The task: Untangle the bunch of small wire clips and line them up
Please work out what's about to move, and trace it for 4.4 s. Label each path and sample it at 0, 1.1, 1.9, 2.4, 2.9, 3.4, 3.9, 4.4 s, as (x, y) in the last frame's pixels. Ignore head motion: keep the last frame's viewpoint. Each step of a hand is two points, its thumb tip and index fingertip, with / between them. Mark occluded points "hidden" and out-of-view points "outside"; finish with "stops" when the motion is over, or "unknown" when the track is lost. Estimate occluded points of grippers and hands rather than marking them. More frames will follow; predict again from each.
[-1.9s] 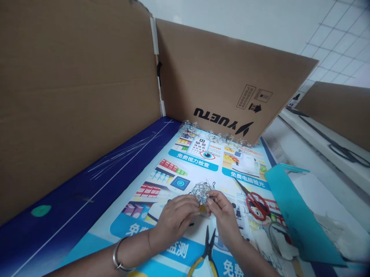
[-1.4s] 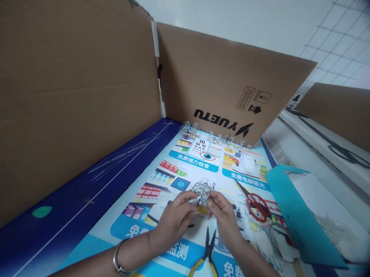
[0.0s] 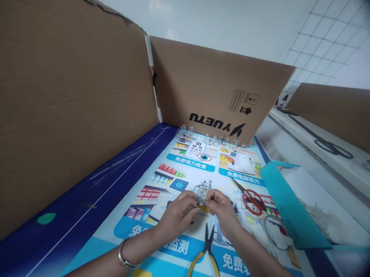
tangled bunch of silver wire clips: (202, 193) (209, 188) (205, 189) (205, 194) (205, 198) (204, 208) (200, 205) (200, 199)
left hand: (196, 208)/(197, 210) (203, 198)/(206, 200) (198, 195)/(200, 197) (200, 199)/(203, 200) (202, 197)/(203, 205) (201, 200)/(202, 208) (195, 199)/(198, 203) (195, 195)/(197, 199)
right hand: (208, 201)/(208, 201) (211, 199)/(208, 197) (214, 194)/(211, 192) (213, 194)/(207, 191) (212, 201)/(208, 204) (209, 200)/(206, 205) (204, 206)/(201, 205) (205, 204)/(199, 198)

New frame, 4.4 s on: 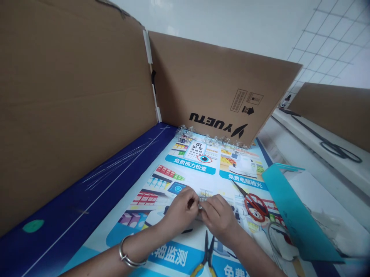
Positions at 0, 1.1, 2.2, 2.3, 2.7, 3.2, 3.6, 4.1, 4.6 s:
tangled bunch of silver wire clips: (200, 205) (202, 195) (203, 197) (205, 197) (203, 195) (203, 194) (199, 193) stops
left hand: (194, 202)/(196, 206) (193, 198)/(196, 200) (194, 204)/(199, 205) (194, 204)/(199, 206) (191, 198)/(194, 201) (193, 201)/(196, 200) (192, 209)/(193, 207) (192, 217)/(195, 222) (193, 217)/(192, 223)
right hand: (205, 211)/(198, 205) (208, 199)/(206, 200) (208, 204)/(204, 204) (208, 205)/(204, 205) (210, 207)/(206, 209) (209, 208)/(205, 209) (205, 214)/(199, 213) (200, 219)/(198, 213) (200, 219)/(200, 214)

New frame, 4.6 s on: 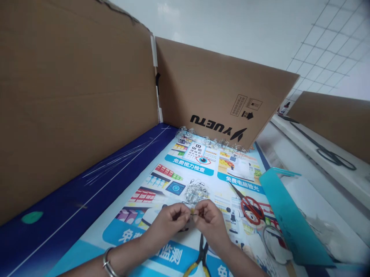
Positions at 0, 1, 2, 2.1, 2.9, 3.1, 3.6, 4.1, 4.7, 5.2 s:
tangled bunch of silver wire clips: (197, 193) (197, 193) (197, 193) (197, 193) (197, 193) (197, 193) (197, 193) (195, 195) (203, 200) (210, 202)
small black wire clip: (193, 214) (192, 214) (190, 216) (191, 215) (192, 226) (188, 228) (193, 234) stops
left hand: (190, 216)/(188, 222) (189, 215)/(186, 221) (184, 216)/(185, 219) (185, 212)/(185, 216) (179, 194)/(179, 202) (180, 194)/(178, 202) (176, 208)/(181, 213) (183, 201)/(191, 192) (199, 202)/(206, 195) (203, 205)/(212, 199)
right hand: (196, 218)/(196, 213) (195, 215)/(194, 217) (194, 219)/(193, 223) (195, 220)/(194, 222) (196, 227)/(193, 230) (193, 230)/(190, 233) (205, 210)/(203, 211) (204, 202)/(200, 192) (206, 203)/(206, 196) (211, 203)/(210, 198)

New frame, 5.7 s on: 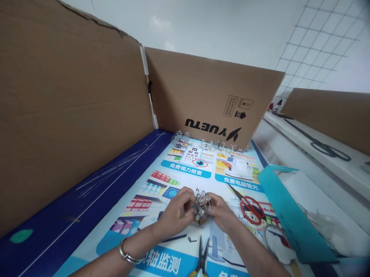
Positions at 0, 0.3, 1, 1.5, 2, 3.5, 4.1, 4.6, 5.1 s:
tangled bunch of silver wire clips: (201, 206) (199, 205) (200, 205) (198, 207) (190, 191) (183, 182) (184, 185) (182, 183) (181, 182)
left hand: (190, 209)/(194, 207) (189, 207)/(195, 201) (194, 217)/(190, 211) (194, 212)/(188, 209) (181, 196)/(182, 194) (174, 180)/(174, 178) (175, 183)/(179, 182) (174, 182)/(178, 181) (173, 181)/(175, 179)
right hand: (204, 210)/(204, 205) (204, 208)/(204, 203) (207, 209)/(207, 202) (204, 210)/(206, 203) (197, 195)/(199, 189) (192, 180)/(192, 180) (191, 187)/(190, 167) (190, 185)/(193, 174) (190, 182)/(194, 181)

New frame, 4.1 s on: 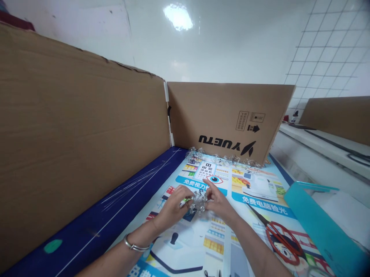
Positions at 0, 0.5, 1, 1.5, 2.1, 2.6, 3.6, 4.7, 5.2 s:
right hand: (206, 205)/(204, 182) (205, 203)/(208, 191) (205, 200)/(209, 199) stops

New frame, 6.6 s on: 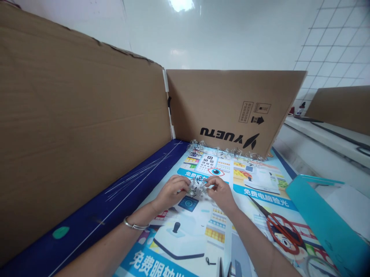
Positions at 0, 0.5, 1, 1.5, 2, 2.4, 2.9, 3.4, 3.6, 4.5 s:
left hand: (187, 190)/(191, 193) (185, 192)/(190, 198) (190, 190)/(192, 181) (195, 192)/(193, 189) (195, 190)/(192, 189) (193, 188)/(190, 189) (193, 187)/(191, 188) (192, 189)/(191, 188) (192, 188)/(189, 186) (190, 187)/(188, 185)

